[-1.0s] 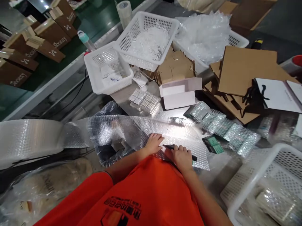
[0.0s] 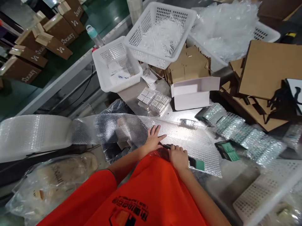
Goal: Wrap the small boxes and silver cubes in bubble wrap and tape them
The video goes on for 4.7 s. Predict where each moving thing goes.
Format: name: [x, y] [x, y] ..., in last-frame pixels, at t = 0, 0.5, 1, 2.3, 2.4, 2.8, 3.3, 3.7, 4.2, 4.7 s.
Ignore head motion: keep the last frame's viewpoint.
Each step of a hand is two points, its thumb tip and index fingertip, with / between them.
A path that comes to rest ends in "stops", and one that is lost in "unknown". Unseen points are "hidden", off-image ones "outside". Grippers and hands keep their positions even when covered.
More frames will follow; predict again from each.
black cutting tool: [178, 154] [179, 154] [185, 152] [224, 166] [227, 166] [188, 156] [181, 154] [182, 153] [188, 153] [204, 158]
left hand: [163, 147]/[166, 135] [166, 150]/[170, 138] [169, 147]/[172, 135] [166, 145]/[175, 134] [167, 145]/[173, 135] [165, 148]/[168, 135] [165, 149]/[168, 135] [167, 148]/[169, 137] [167, 149]/[171, 140] [167, 149]/[171, 139]
right hand: [170, 149]/[173, 149] [172, 150]/[174, 150] [178, 148]/[181, 149] [222, 166]/[225, 167] [222, 164]/[226, 166] [180, 151]/[183, 151] [172, 148]/[176, 150] [172, 148]/[176, 149] [179, 149]/[182, 150] [194, 153]/[198, 154]

